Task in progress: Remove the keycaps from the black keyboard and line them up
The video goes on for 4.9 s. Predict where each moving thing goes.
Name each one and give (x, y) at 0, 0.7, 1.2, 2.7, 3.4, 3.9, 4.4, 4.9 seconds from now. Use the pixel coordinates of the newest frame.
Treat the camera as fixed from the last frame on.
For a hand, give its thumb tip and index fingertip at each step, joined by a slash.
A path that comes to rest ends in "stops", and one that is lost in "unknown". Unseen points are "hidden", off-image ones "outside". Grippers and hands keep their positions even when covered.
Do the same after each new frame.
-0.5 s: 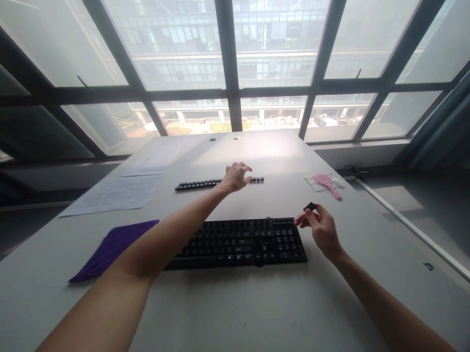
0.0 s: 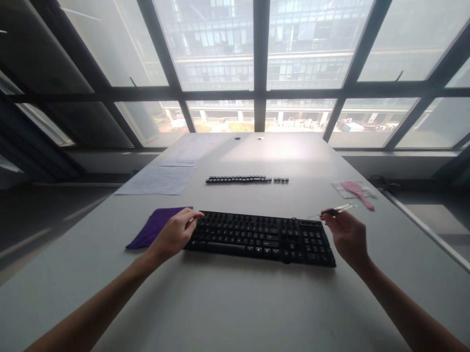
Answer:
black binder clip: (331, 212) (234, 208) (230, 215) hidden (230, 213) (230, 213) (229, 213) (224, 211)
left hand: (198, 220)/(204, 218) (201, 240)/(203, 233) (199, 236)/(202, 235) (209, 187)/(204, 184) (212, 188)/(204, 183) (211, 187)/(204, 182) (211, 187)/(204, 182) (203, 201)/(205, 201)
right hand: (323, 217)/(323, 214) (231, 212)/(232, 215) (226, 217)/(228, 223) unknown

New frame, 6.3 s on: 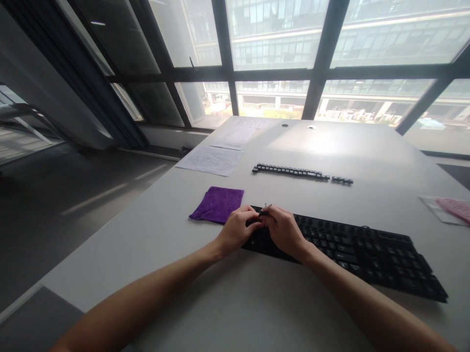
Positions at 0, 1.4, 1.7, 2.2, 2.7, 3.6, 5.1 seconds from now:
black binder clip: (264, 214) (273, 200) (272, 200) (271, 201) (270, 200) (271, 200) (269, 205)
left hand: (263, 223)/(263, 225) (256, 176)/(258, 171) (260, 178)/(262, 175) (260, 172)/(262, 172) (258, 178)/(261, 176) (259, 171)/(261, 168) (261, 211)/(266, 212)
right hand: (264, 215)/(262, 222) (270, 204)/(270, 209) (269, 205)/(268, 210) (270, 205)/(270, 211) (269, 205)/(268, 211) (269, 204)/(269, 211) (269, 210)/(272, 216)

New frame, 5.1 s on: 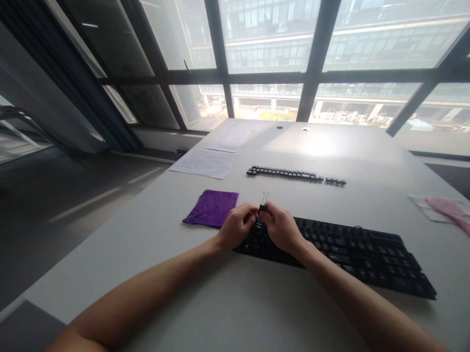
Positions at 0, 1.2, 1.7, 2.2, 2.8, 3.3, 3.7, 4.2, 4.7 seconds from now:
black binder clip: (263, 208) (267, 211) (269, 205) (276, 199) (278, 199) (277, 198) (277, 198) (276, 202) (270, 208)
black keycap: hidden hidden hidden (265, 214) (258, 175) stops
left hand: (255, 214)/(260, 215) (263, 225)/(265, 222) (261, 223)/(267, 219) (268, 219)/(269, 215) (259, 176)/(261, 174) (258, 176)/(260, 172) (257, 174)/(259, 171) (260, 194)/(267, 192) (257, 220)/(264, 220)
right hand: (263, 213)/(266, 219) (267, 214)/(267, 221) (269, 210)/(268, 215) (273, 203)/(274, 210) (275, 201)/(276, 208) (273, 202)/(275, 209) (273, 201)/(275, 209) (273, 205)/(274, 212) (269, 212)/(275, 220)

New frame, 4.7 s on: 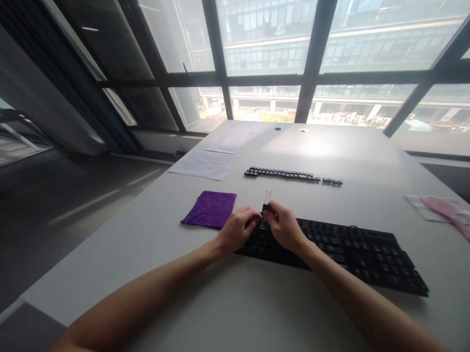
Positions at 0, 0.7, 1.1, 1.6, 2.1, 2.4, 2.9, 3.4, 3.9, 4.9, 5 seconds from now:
black binder clip: (267, 208) (261, 217) (262, 218) (265, 214) (270, 205) (277, 200) (274, 199) (274, 200) (273, 200) (279, 202) (276, 206)
black keycap: hidden hidden hidden hidden hidden (259, 193) (261, 179) stops
left hand: (254, 220)/(261, 221) (261, 231)/(264, 230) (264, 228)/(262, 229) (265, 226)/(264, 221) (265, 227)/(270, 222) (261, 197)/(261, 193) (261, 181)/(264, 176) (260, 177)/(261, 176) (258, 175)/(260, 172) (261, 208)/(262, 214) (262, 209)/(263, 215)
right hand: (266, 213)/(272, 220) (263, 220)/(270, 229) (264, 219)/(267, 230) (266, 216)/(267, 224) (269, 210)/(271, 215) (273, 203)/(274, 209) (272, 204)/(273, 210) (272, 204)/(273, 210) (271, 205)/(273, 211) (277, 206)/(279, 214) (275, 211)/(279, 219)

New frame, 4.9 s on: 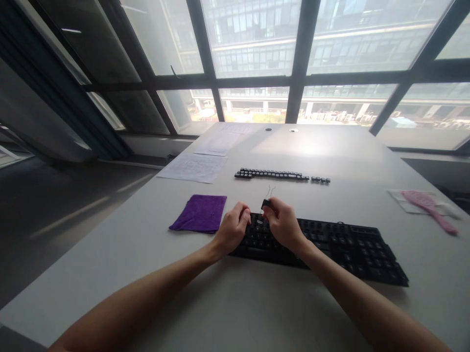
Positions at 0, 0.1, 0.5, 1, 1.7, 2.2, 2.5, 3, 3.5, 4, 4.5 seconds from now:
black binder clip: (267, 203) (265, 208) (259, 212) (260, 218) (264, 217) (265, 211) (269, 208) (271, 204) (270, 205) (270, 205) (277, 201)
left hand: (250, 210)/(251, 216) (251, 211)/(252, 217) (250, 218)/(254, 222) (250, 227)/(256, 229) (260, 227)/(260, 229) (261, 230)/(263, 226) (261, 224)/(263, 219) (255, 185)/(257, 183) (255, 182)/(257, 181) (254, 178)/(255, 177) (245, 171)/(249, 169)
right hand: (265, 207)/(267, 215) (263, 212)/(267, 220) (260, 217)/(265, 224) (261, 223)/(264, 232) (264, 220)/(264, 227) (266, 215)/(265, 219) (269, 212)/(269, 217) (270, 209)/(270, 214) (270, 210)/(269, 213) (269, 210)/(269, 214) (275, 204)/(275, 210)

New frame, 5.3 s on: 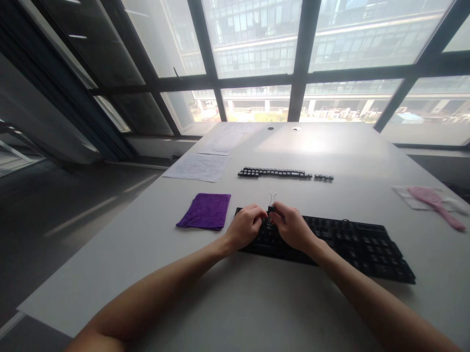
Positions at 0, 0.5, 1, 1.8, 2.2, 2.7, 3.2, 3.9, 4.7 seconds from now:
black binder clip: (272, 209) (267, 218) (274, 217) (278, 208) (279, 207) (282, 204) (281, 205) (281, 206) (289, 207)
left hand: (260, 217)/(268, 222) (259, 219)/(267, 223) (273, 229)/(270, 228) (273, 227)/(275, 223) (272, 225)/(276, 222) (259, 178)/(259, 175) (262, 178)/(263, 175) (261, 177)/(262, 175) (270, 213)/(276, 215)
right hand: (273, 214)/(274, 220) (269, 224)/(266, 229) (275, 221)/(270, 223) (279, 213)/(277, 215) (278, 211)/(279, 216) (280, 210)/(281, 214) (280, 210)/(280, 215) (280, 211)/(280, 216) (286, 210)/(286, 214)

